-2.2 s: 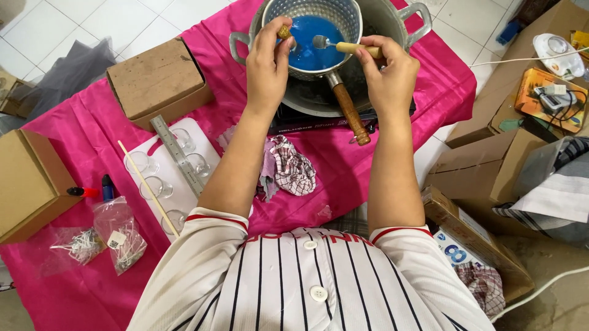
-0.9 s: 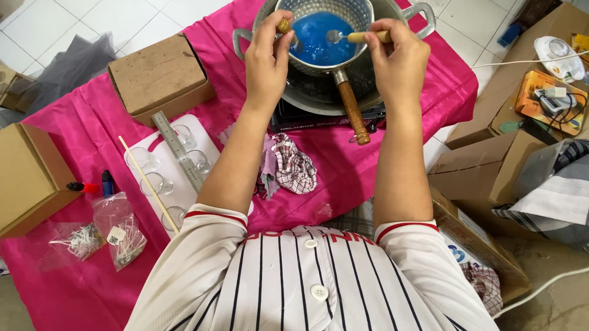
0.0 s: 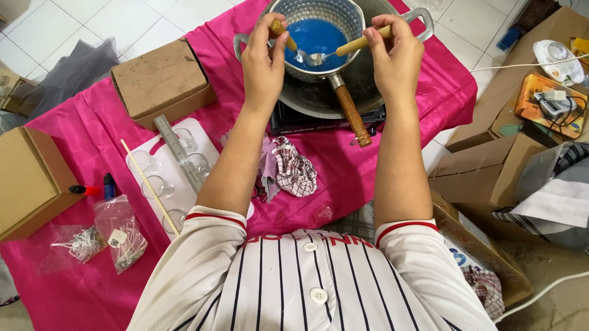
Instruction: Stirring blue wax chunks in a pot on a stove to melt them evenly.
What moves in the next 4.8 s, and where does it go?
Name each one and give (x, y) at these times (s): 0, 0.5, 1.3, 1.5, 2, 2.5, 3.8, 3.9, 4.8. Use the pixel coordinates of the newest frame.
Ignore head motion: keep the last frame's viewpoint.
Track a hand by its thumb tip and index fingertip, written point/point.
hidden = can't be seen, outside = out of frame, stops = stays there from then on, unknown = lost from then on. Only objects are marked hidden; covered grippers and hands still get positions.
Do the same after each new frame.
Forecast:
small wooden-handled metal utensil: (289, 42) (288, 39) (293, 35) (291, 36) (284, 31) (291, 44) (291, 24) (297, 32) (285, 33)
small wooden-handled metal fork: (352, 46) (348, 49) (359, 35) (359, 45) (363, 41) (351, 54) (351, 41) (347, 44) (362, 47)
left hand: (285, 33)/(283, 21) (287, 34)/(285, 22) (291, 29)/(290, 13) (290, 32)/(290, 18) (283, 28)/(281, 11) (289, 34)/(286, 18) (293, 25)/(294, 11) (297, 27)/(297, 13) (288, 35)/(287, 22)
right hand: (369, 29)/(372, 23) (358, 39)/(360, 35) (368, 31)/(372, 26) (367, 39)/(368, 37) (371, 37)/(374, 33) (365, 39)/(367, 37) (355, 36)/(358, 32) (352, 39)/(355, 35) (373, 43)/(375, 38)

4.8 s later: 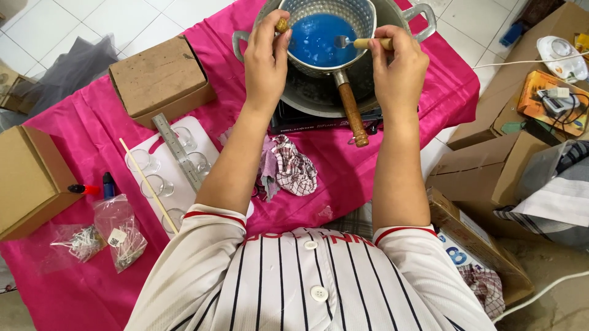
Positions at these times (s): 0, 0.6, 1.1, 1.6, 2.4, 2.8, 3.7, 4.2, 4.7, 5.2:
small wooden-handled metal utensil: (283, 29) (304, 45) (320, 71) (323, 71) (315, 60) (316, 64) hidden hidden hidden (323, 59)
small wooden-handled metal fork: (363, 43) (345, 54) (341, 66) (336, 72) (327, 67) (331, 74) (332, 78) (332, 77) (335, 75) (335, 60)
left hand: (287, 32)/(286, 18) (300, 49)/(306, 30) (317, 79)/(329, 59) (321, 81)/(331, 60) (327, 79)/(334, 71) (323, 79)/(333, 70) (324, 80)/(332, 71) (323, 80)/(332, 74) (326, 81)/(335, 70) (330, 68)/(323, 48)
right hand: (374, 40)/(376, 34) (354, 60)/(353, 46) (342, 77)/(343, 59) (332, 78)/(336, 62) (352, 88)/(360, 70) (398, 126)/(400, 121) (395, 123)/(407, 126) (395, 122)/(411, 126) (373, 89)/(379, 80) (330, 68)/(334, 50)

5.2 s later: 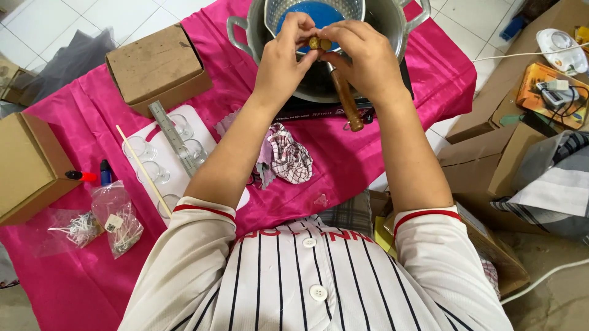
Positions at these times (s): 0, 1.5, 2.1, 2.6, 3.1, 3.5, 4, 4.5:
small wooden-handled metal utensil: (313, 42) (302, 24) (299, 23) (302, 20) (300, 11) (288, 9) (291, 19) (292, 27)
small wooden-handled metal fork: (325, 43) (355, 25) (355, 29) (358, 19) (345, 15) (353, 10) (349, 20) (342, 32)
left hand: (320, 52)/(312, 30) (302, 23)/(302, 4) (297, 23)/(300, 5) (300, 20)/(302, 4) (300, 15)/outside (288, 11)/outside (289, 20)/(291, 3) (288, 28)/(290, 10)
right hand: (320, 52)/(323, 33) (369, 26)/(368, 13) (371, 33)/(369, 17) (374, 17)/(376, 5) (354, 12)/(351, 2) (360, 16)/(359, 2) (360, 19)/(357, 7) (355, 33)/(352, 20)

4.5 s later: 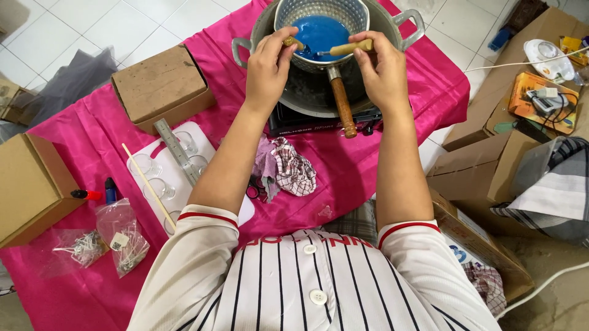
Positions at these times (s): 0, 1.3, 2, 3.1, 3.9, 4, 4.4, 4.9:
small wooden-handled metal utensil: (298, 45) (297, 42) (302, 55) (278, 43) (310, 73) stops
small wooden-handled metal fork: (345, 49) (353, 49) (359, 55) (353, 43) (328, 77) (327, 77) (325, 76) (320, 75)
left hand: (294, 46)/(296, 30) (296, 34)/(297, 19) (297, 44)/(300, 27) (281, 41)/(282, 27) (316, 84)/(321, 67) (319, 86)/(325, 68) (318, 90)/(323, 71) (315, 91)/(322, 72)
right hand: (357, 49)/(354, 38) (366, 42)/(361, 32) (368, 44)/(364, 39) (364, 43)/(362, 32) (328, 88)/(332, 70) (328, 92)/(331, 73) (323, 90)/(325, 74) (320, 93)/(323, 77)

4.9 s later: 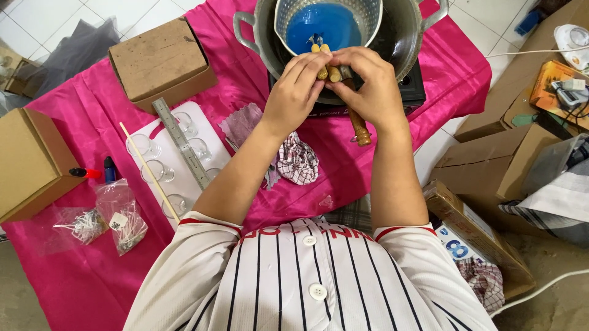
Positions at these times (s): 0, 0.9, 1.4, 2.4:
small wooden-handled metal fork: (329, 59) (320, 50) (317, 48) (322, 56)
crumpled checkered cloth: (298, 160) (298, 160) (298, 160) (281, 152)
left hand: (321, 78)/(329, 58) (323, 77)/(326, 58) (318, 81)/(319, 63) (275, 166)/(270, 145)
right hand: (325, 81)/(330, 63) (324, 79)/(327, 64) (319, 89)/(322, 72) (283, 173)/(275, 143)

